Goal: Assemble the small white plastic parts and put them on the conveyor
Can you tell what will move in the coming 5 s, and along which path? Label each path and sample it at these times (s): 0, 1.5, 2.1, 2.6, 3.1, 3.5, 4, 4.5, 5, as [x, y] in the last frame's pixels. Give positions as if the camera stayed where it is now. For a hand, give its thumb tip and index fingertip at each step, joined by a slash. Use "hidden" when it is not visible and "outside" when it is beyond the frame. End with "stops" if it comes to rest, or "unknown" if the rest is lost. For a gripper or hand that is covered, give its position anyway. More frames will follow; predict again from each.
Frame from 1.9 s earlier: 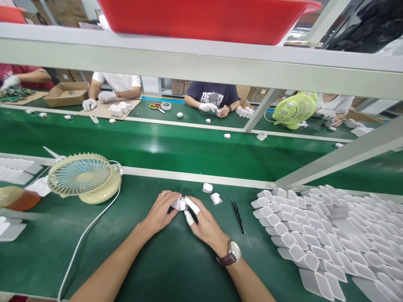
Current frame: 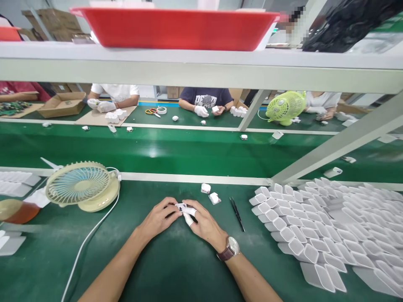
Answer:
white plastic shell: [181, 207] [183, 188] [194, 177] [207, 165] stops
white plastic shell: [261, 209] [261, 209] [261, 209] [265, 209] [222, 190] [175, 195] [175, 197] [179, 203] [179, 204]
small white plastic insert: [205, 188] [205, 188] [205, 188] [205, 188] [206, 187] [206, 186] [193, 199] [190, 201] [185, 205]
left hand: [179, 213]/[181, 211] [179, 186]/[175, 179] [195, 171]/[191, 164] [272, 237]/[278, 232] [233, 219]/[234, 207] [180, 206]/[180, 204] [175, 206]/[172, 185] [176, 205]/[179, 193] [177, 206]/[181, 195]

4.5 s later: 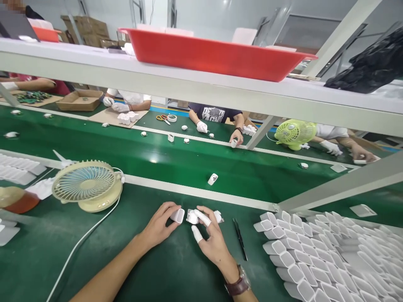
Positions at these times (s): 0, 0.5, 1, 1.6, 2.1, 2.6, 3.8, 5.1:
white plastic shell: [178, 216] [178, 217] [179, 219] [179, 219] [183, 224] stops
small white plastic insert: [191, 216] [187, 221] [185, 221] [185, 221] [185, 223] hidden hidden hidden
left hand: [177, 218]/[182, 206] [178, 219]/[183, 208] [178, 221]/[184, 210] [180, 221]/[185, 210] [182, 228]/[188, 215] [182, 228]/[186, 223] [183, 228]/[183, 222] [183, 232]/[185, 208]
right hand: [197, 224]/[193, 211] [193, 229]/[191, 212] [192, 230]/[190, 213] [191, 231]/[189, 214] [189, 232]/[188, 212] [192, 230]/[186, 217] [191, 231]/[185, 220] [217, 222]/[214, 209]

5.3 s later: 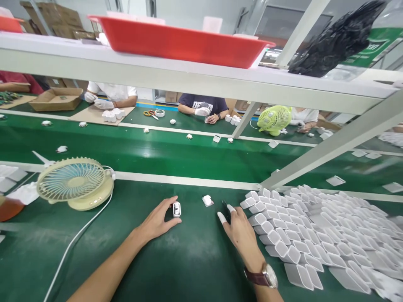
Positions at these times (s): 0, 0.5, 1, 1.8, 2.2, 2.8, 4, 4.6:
black tweezers: [229, 211] [201, 221] [195, 220] [195, 221] [194, 221] [195, 220] [225, 212] [223, 213]
right hand: [223, 210]/[223, 206] [199, 218]/[193, 207] [193, 217]/[184, 208] [195, 218]/[185, 211] [194, 219]/[183, 211] [195, 218]/[184, 211] [222, 209]/[218, 202] [175, 217]/[172, 209]

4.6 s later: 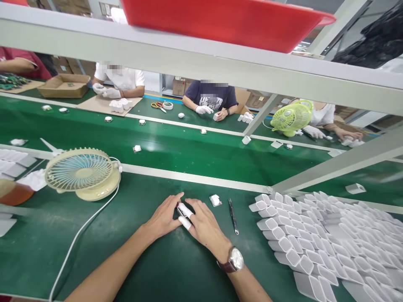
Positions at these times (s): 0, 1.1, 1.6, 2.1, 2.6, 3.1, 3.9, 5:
white plastic shell: [182, 210] [183, 209] [186, 210] [183, 205] [179, 205] [180, 200] stops
black tweezers: [233, 216] [233, 216] [233, 216] [233, 216] [235, 213] [236, 211] [211, 207] [199, 219]
left hand: [184, 215]/[184, 192] [186, 217]/[186, 195] [189, 218]/[188, 202] [183, 210]/[185, 197] [181, 208]/[184, 194] [183, 204]/[178, 189] [184, 203]/[177, 190] [184, 204]/[178, 193]
right hand: [183, 215]/[179, 207] [189, 208]/[187, 202] [192, 205]/[186, 206] [187, 210]/[186, 203] [225, 207]/[222, 199] [231, 207]/[226, 199] [202, 203]/[196, 195] [192, 213]/[186, 205]

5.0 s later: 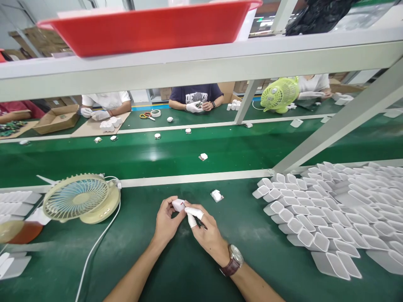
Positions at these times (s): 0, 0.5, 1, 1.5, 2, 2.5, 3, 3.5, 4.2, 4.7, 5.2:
white plastic shell: [178, 205] [177, 205] [179, 206] [178, 205] [173, 208] [172, 211] [174, 212] [170, 200] [184, 199] [200, 165] [222, 164]
black tweezers: [198, 220] [199, 221] [199, 219] [200, 220] [213, 210] [228, 210] stops
left hand: [184, 207]/[177, 198] [183, 206]/[177, 198] [186, 209]/[177, 198] [183, 205]/[179, 198] [181, 207]/[175, 195] [179, 212]/[180, 196] [182, 213]/[180, 198] [175, 200]/[174, 196] [180, 195]/[176, 191] [194, 164]/[195, 159] [258, 195]/[265, 194]
right hand: [190, 215]/[183, 209] [190, 215]/[184, 210] [191, 214]/[184, 209] [193, 215]/[187, 208] [214, 207]/[202, 194] [234, 208]/[216, 197] [193, 213]/[180, 206] [190, 215]/[185, 200] [186, 225]/[180, 225] [184, 229]/[182, 225] [183, 228]/[180, 224]

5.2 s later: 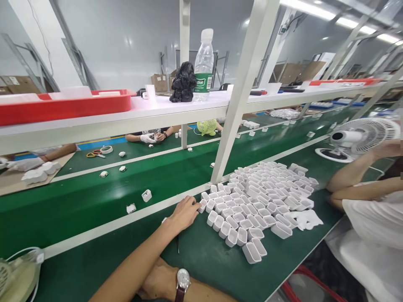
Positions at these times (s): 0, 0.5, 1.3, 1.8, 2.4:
white plastic shell: [202, 206] [136, 212] [132, 237] [122, 237] [124, 242]
small white plastic insert: [131, 208] [131, 208] [162, 199] [156, 233] [156, 235]
left hand: [197, 210]/[201, 208] [138, 215]/[138, 213] [126, 244]/[120, 227] [118, 243]/[114, 229] [120, 247]/[121, 233]
right hand: [130, 280]/[127, 277] [132, 280]/[129, 274] [149, 203]/[148, 200] [140, 242]/[130, 235] [144, 241]/[135, 231]

